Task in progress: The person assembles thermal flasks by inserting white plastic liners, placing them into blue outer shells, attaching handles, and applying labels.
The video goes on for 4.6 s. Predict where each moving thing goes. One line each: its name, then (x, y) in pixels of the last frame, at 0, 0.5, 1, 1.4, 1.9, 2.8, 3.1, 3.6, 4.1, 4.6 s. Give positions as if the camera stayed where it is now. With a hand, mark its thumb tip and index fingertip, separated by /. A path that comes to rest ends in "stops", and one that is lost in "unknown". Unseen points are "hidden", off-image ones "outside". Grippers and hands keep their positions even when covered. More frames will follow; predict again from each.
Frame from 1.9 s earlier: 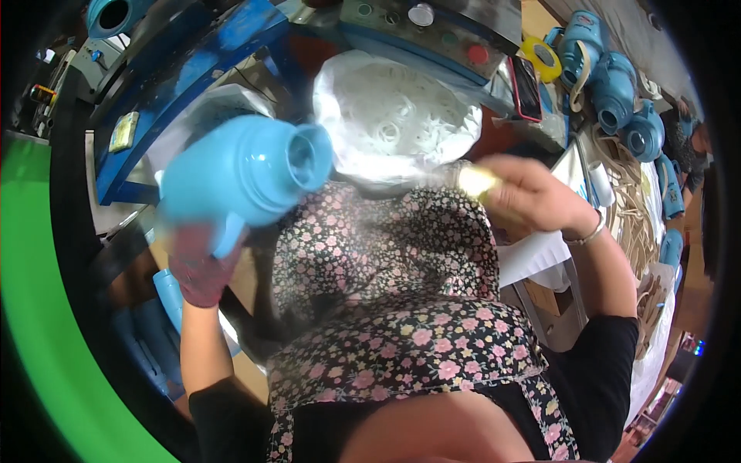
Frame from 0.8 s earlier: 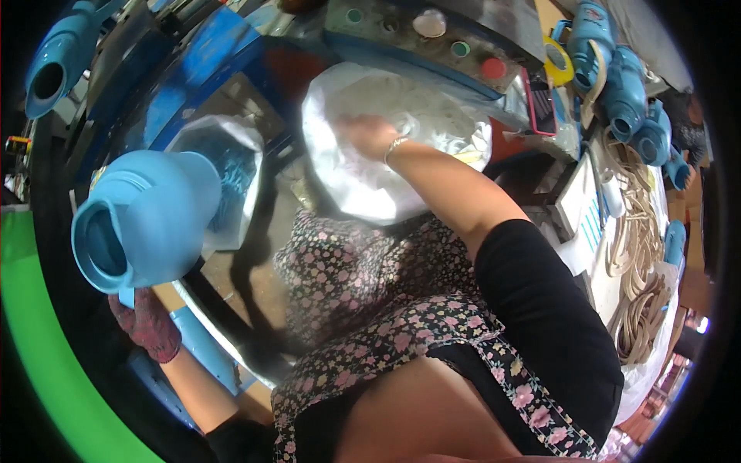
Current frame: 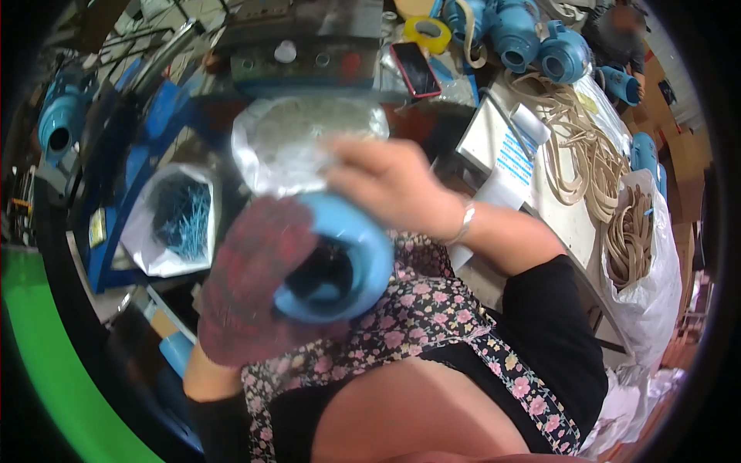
blue flask shell: (326, 257) (340, 259) (359, 277) (343, 262) (254, 119) (72, 135) stops
blue flask shell: (63, 113) (63, 113) (63, 113) (63, 113) (50, 143) (124, 333) (73, 239) (495, 112) (309, 9) outside
blue flask shell: hidden hidden hidden hidden outside outside outside outside (176, 271) (225, 248)
white plastic ring: hidden (348, 247) (356, 239) (362, 233) (55, 160) (64, 144) hidden hidden hidden hidden
left hand: (334, 316)/(293, 214) (347, 296)/(340, 240) (374, 305)/(386, 274) (337, 281)/(347, 234) (82, 158)/(64, 158) (126, 413)/(114, 406) (120, 293)/(104, 273) outside (106, 310)/(93, 297) (129, 307)/(120, 280)
right hand: (340, 176)/(330, 146) (413, 252)/(395, 235) (439, 283)/(432, 273) (403, 277)/(417, 224) (397, 141)/(374, 139) (67, 143)/(83, 148) (165, 297)/(77, 128) (561, 226)/(552, 198) (388, 86)/(366, 83) outside

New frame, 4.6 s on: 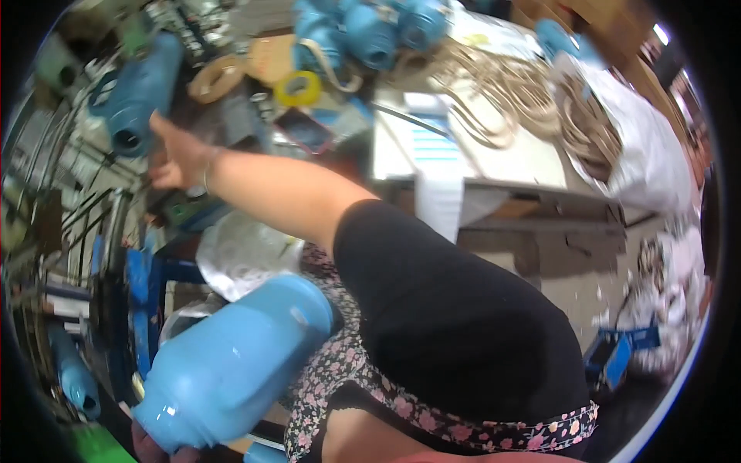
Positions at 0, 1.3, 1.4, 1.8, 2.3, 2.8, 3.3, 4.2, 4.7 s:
blue flask shell: (232, 361) (301, 321) (301, 321) (295, 314) (250, 300) (490, 37) (490, 39) (466, 6) (466, 6)
blue flask shell: hidden hidden hidden (247, 453) (247, 453) outside outside (231, 380) (280, 195)
beige flask handle: hidden (188, 205) (216, 220) (213, 226) (157, 214) hidden hidden hidden (485, 5)
left hand: (181, 434)/(165, 417) (208, 297)/(212, 278) (233, 307)/(233, 295) (237, 300)/(235, 288) (206, 313)/(202, 295) (209, 354)/(197, 347) (288, 436)/(283, 439) (255, 398)/(241, 395) (251, 325)/(254, 320)
right hand: (156, 129)/(155, 144) (267, 256)/(252, 230) (288, 254)/(274, 242) (289, 249)/(280, 241) (292, 297)/(244, 214) (538, 98)/(526, 94) (430, 64)/(427, 54) (289, 353)/(242, 346) (343, 188)/(323, 184)

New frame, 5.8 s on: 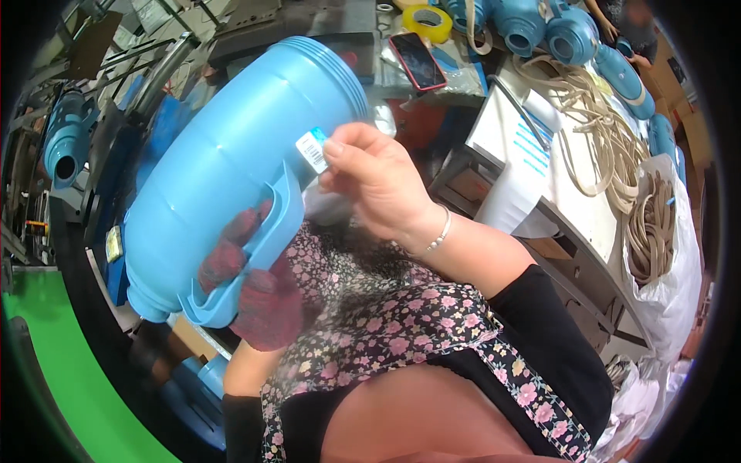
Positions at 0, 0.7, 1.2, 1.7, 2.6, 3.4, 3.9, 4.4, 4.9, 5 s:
blue flask shell: (237, 174) (127, 253) (237, 313) (262, 317) (207, 261) (195, 226) (169, 231) (148, 226) (236, 299) (263, 296)
yellow-handled knife: hidden (353, 160) (297, 190) (295, 265) (316, 178) (259, 226) (357, 152) stops
white plastic ring: hidden hidden hidden hidden hidden hidden hidden hidden (342, 141) (360, 232)
left hand: (227, 261)/(212, 220) (138, 323)/(138, 311) (202, 347)/(196, 331) (232, 334)/(229, 311) (231, 305)/(215, 291) (207, 277)/(191, 262) (164, 285)/(149, 277) (145, 303)/(120, 292) (350, 322)/(292, 210) (357, 308)/(319, 199)
right hand: (330, 143)/(332, 146) (352, 158)/(357, 151) (310, 195)/(281, 188) (320, 252)/(303, 246) (326, 177)/(314, 155) (290, 206)/(272, 209) (319, 166)/(319, 158) (307, 131)/(313, 129) (376, 124)/(346, 82) (386, 197)/(347, 186)

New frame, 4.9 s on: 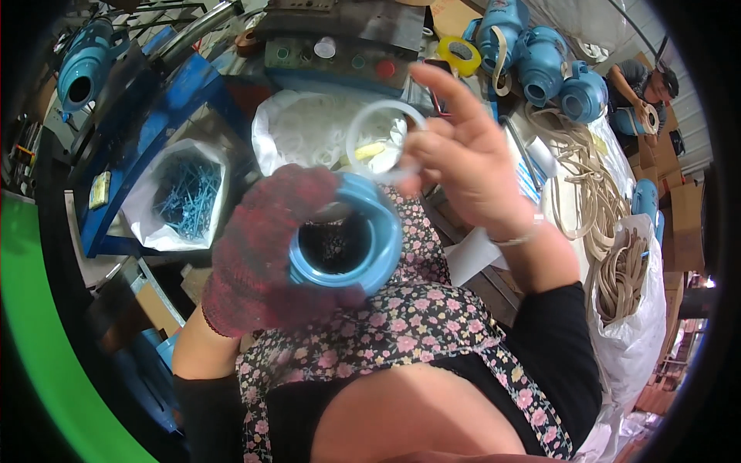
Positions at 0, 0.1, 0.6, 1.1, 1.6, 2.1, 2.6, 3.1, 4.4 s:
blue flask shell: (86, 67) (86, 67) (86, 67) (86, 67) (78, 67) (77, 237) (132, 291) (211, 130) outside
blue flask shell: hidden hidden hidden outside outside outside outside outside (230, 223)
blue flask shell: (345, 235) (356, 231) (379, 237) (393, 264) (297, 108) (124, 67) (88, 63) (50, 129) (50, 129)
white plastic ring: (386, 141) (387, 218) (385, 242) hidden hidden hidden hidden hidden hidden
left hand: (356, 295)/(336, 186) (364, 284)/(359, 183) (380, 279)/(390, 235) (391, 325)/(404, 287) (105, 94)/(87, 83) (87, 339)/(75, 340) (106, 349)/(101, 341) (87, 194)/(54, 145) (129, 286)/(128, 248)
right hand: (420, 137)/(400, 95) (417, 195)/(383, 179) (431, 262)/(428, 246) (429, 284)/(432, 265) (496, 136)/(482, 110) (207, 49)/(207, 56) (93, 61)/(95, 78) (276, 100)/outside (325, 42)/(313, 50)

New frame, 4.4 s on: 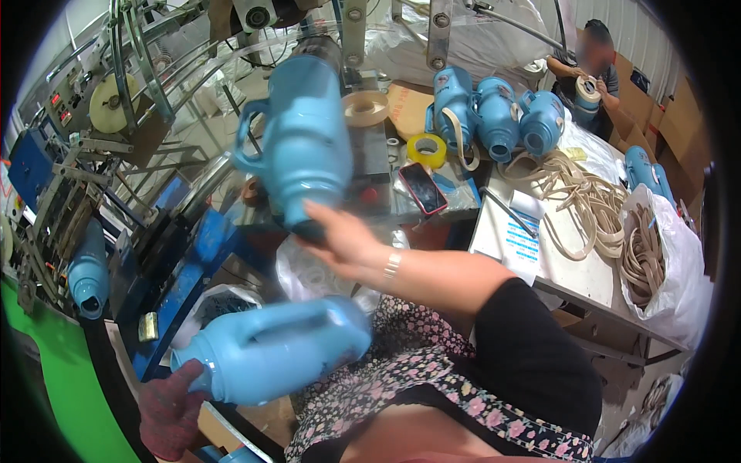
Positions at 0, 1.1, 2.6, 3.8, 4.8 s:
blue flask shell: (303, 139) (311, 84) stops
blue flask shell: (276, 350) (446, 334) (357, 345) (351, 307) (597, 142)
beige flask handle: hidden (543, 161) (326, 234) (414, 191) (621, 153)
left hand: (192, 402)/(191, 372) (342, 379)/(357, 358) (307, 313)/(305, 292) (334, 262)/(318, 234) (299, 314)/(289, 300)
right hand: (312, 195)/(306, 201) (559, 211)/(563, 200) (372, 276)/(377, 286) (416, 340)/(439, 276) (533, 180)/(531, 171)

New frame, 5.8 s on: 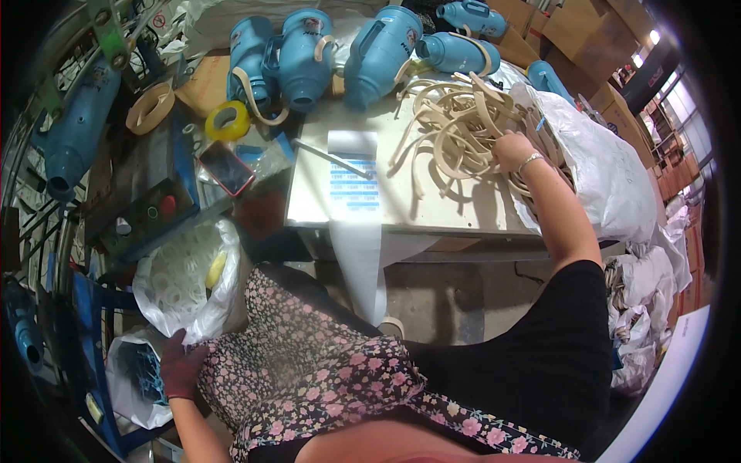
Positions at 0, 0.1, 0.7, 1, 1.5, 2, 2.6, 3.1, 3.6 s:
blue flask shell: hidden hidden outside outside outside (174, 306) (191, 265) (130, 304) (107, 323)
bunch of beige handles: (461, 130) (457, 128) (447, 98) stops
blue and white barcode label: hidden hidden hidden hidden hidden hidden hidden (171, 256) (132, 313)
left hand: (200, 351)/(180, 333) (204, 359)/(195, 350) outside outside (187, 460)/outside (208, 405)/(191, 380) (148, 354)/(131, 329) (170, 361)/(144, 335) (139, 428)/(129, 410)
right hand: (502, 162)/(501, 158) (492, 153)/(490, 148) (259, 225)/(263, 221) (263, 229)/(266, 225) (219, 417)/(171, 410) (241, 248)/(233, 249) (379, 164)/(380, 162) (179, 249)/(180, 253) (207, 261)/(202, 253)

